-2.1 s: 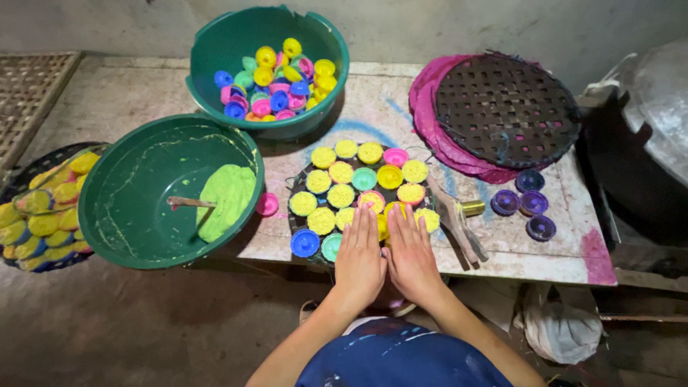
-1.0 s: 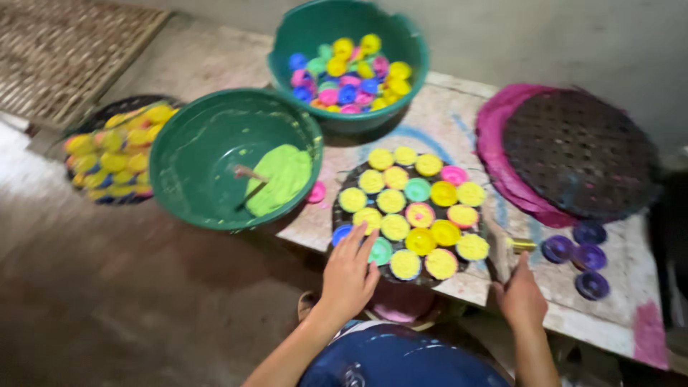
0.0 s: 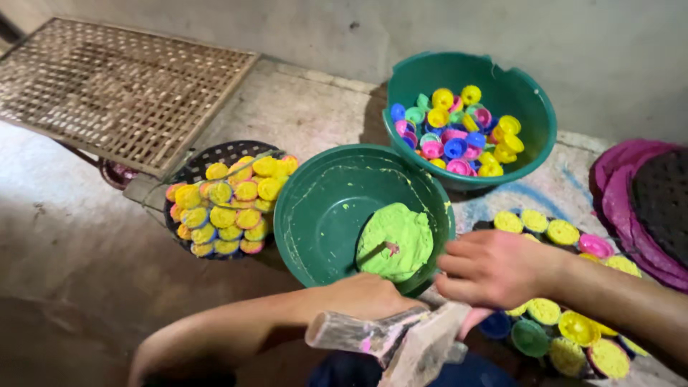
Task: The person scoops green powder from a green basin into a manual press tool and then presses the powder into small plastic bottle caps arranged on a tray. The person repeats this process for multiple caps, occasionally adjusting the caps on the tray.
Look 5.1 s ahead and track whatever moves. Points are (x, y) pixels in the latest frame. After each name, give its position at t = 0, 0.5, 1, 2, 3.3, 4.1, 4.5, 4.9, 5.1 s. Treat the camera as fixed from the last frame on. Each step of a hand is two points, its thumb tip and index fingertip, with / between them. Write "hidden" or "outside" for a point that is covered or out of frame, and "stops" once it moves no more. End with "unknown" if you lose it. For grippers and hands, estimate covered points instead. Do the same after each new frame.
wooden hand press with brass cylinder: (414, 342) (358, 278) (362, 219) (333, 238) (368, 209) (340, 203) (360, 203) (332, 182) (328, 176)
thin scooping spatula: (382, 248) (382, 248) (382, 248) (402, 213) (392, 215) (405, 210) (387, 217) (371, 193) (373, 225)
left hand: (398, 340)/(420, 321) (322, 271)/(348, 254) (371, 262)/(371, 244) (312, 241)/(324, 223) (384, 229)/(378, 203) (356, 216)/(346, 192) (372, 217)/(360, 182) (344, 193)/(320, 168) (340, 189)/(322, 168)
right hand: (455, 341)/(444, 287) (469, 318)/(474, 297) (432, 188)/(419, 162) (423, 215)/(413, 212) (424, 217)/(417, 214) (458, 214)/(436, 203) (395, 222)/(392, 212) (401, 215)/(380, 187) (389, 241)/(374, 213)

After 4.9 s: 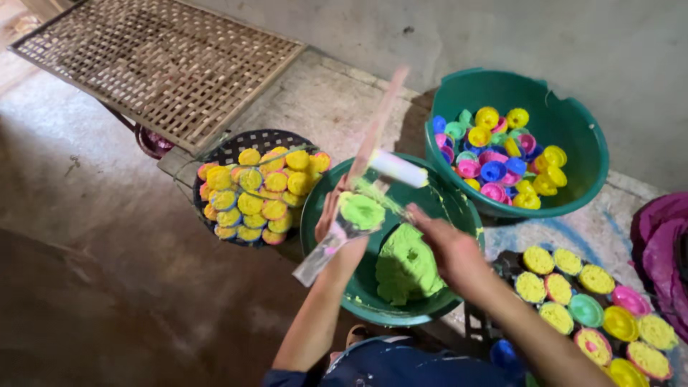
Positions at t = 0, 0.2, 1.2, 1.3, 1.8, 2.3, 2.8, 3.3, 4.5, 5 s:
wooden hand press with brass cylinder: (360, 196) (357, 187) (334, 151) (370, 173) outside outside outside outside stops
thin scooping spatula: (396, 207) (390, 239) (409, 243) (402, 254) stops
left hand: (369, 208)/(349, 177) (366, 202)/(351, 177) (350, 183)/(348, 171) (376, 205)/(380, 196) outside/(604, 356) outside (590, 310)/(641, 325) (560, 295)/(580, 310) (574, 285)/(593, 302) (573, 322)/(588, 348)
right hand: (427, 245)/(411, 211) (408, 266)/(397, 234) (425, 263)/(419, 236) (430, 245)/(430, 212) outside outside outside outside outside outside

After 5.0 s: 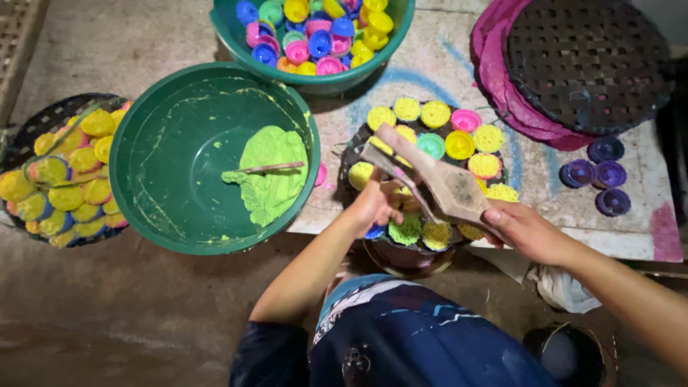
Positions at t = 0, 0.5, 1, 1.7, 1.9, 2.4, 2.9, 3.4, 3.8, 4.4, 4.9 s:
wooden hand press with brass cylinder: (446, 191) (478, 167) (475, 167) (363, 197) (354, 204) (348, 207) (353, 206) (365, 196) (390, 189) (394, 198) (296, 368)
blue plastic cap: (373, 228) (368, 219) (370, 212) (358, 219) stops
left hand: (378, 158)/(406, 172) (375, 241)/(356, 201) (375, 232)/(356, 193) (249, 166)/(281, 174) (249, 174)/(278, 183) (244, 176)/(271, 186) (252, 169)/(276, 180) (265, 160)/(284, 174) (321, 187)/(358, 191) (370, 245)/(370, 208) (274, 360)/(295, 337)
right hand: (488, 209)/(482, 230) (524, 201)/(492, 211) (516, 205)/(481, 211) (405, 193)/(422, 219) (387, 210)/(407, 222) (377, 217)/(397, 228) (382, 214)/(402, 224) (399, 204)/(414, 207) (427, 199)/(438, 212) (447, 234)/(449, 211) outside/(333, 350)

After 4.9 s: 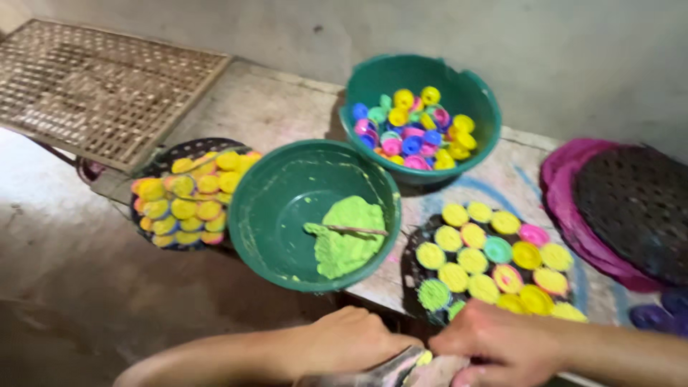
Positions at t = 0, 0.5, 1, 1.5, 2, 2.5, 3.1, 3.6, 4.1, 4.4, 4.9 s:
wooden hand press with brass cylinder: (419, 372) (283, 231) (259, 223) (252, 202) (282, 200) (262, 174) (277, 169) (270, 164) (288, 196) (279, 186) (247, 165)
thin scooping spatula: (349, 230) (345, 228) (342, 227) (352, 256) (348, 208) (341, 180) (330, 201) (337, 202) (357, 213) (359, 198) (308, 191)
left hand: (390, 366)/(408, 354) (244, 256)/(281, 247) (277, 230)/(273, 221) (269, 206)/(255, 193) (297, 211)/(280, 173) (284, 186)/(276, 170) (284, 180)/(264, 155) (281, 177)/(250, 139) (300, 218)/(298, 190) (290, 207)/(285, 173) (259, 174)/(241, 147)
right hand: outside/(458, 363) (347, 177)/(341, 173) (342, 230)/(342, 227) (352, 249)/(349, 251) (347, 196)/(343, 194) (350, 186)/(342, 167) (325, 208)/(318, 186) (333, 206)/(325, 193) (314, 206)/(312, 198) (316, 189)/(311, 182) (289, 188)/(273, 161)

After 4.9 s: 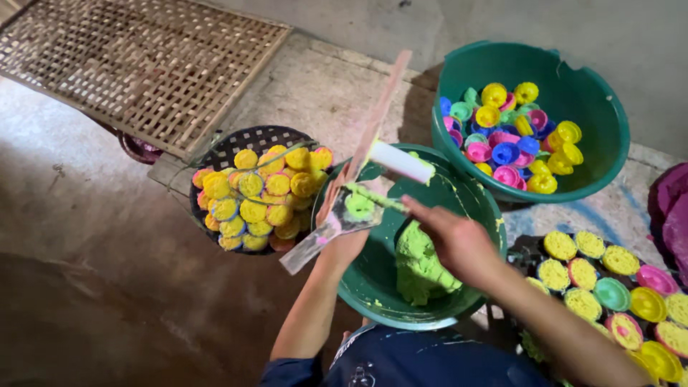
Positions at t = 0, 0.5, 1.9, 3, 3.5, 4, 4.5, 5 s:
wooden hand press with brass cylinder: (358, 191) (355, 175) outside outside outside outside outside outside
thin scooping spatula: (398, 205) (393, 218) (421, 245) stops
round woven tray with a single layer of caps: (602, 312) (602, 312) (602, 312) (633, 317) (635, 302) (623, 303) stops
left hand: (371, 203)/(352, 168) (373, 190)/(356, 159) outside (542, 304)/(536, 280) (560, 257)/(569, 243) (659, 299)/(670, 291) (631, 319)/(630, 318) outside
right hand: (420, 235)/(403, 200) (414, 243)/(405, 219) outside outside outside outside outside outside

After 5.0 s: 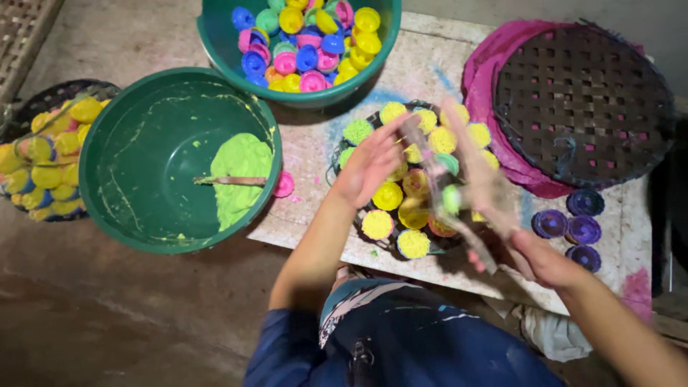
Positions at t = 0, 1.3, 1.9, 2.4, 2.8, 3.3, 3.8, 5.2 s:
wooden hand press with brass cylinder: (468, 193) (450, 138) (453, 153) (476, 158) (443, 188) (434, 180) (434, 176) (457, 165)
left hand: (380, 142)/(407, 120) (386, 72)/(402, 74) (403, 102)/(425, 112) (412, 179)/(410, 140) (368, 110)/(392, 121) (365, 111)/(378, 130) (374, 107)/(384, 125) (394, 200)/(401, 163)
right hand: (512, 232)/(471, 217) (474, 162)/(474, 196) (480, 176)/(469, 202) (513, 181)/(475, 196) (482, 198)/(465, 233) (466, 197)/(464, 220) (465, 192)/(465, 216) (475, 196)/(472, 202)

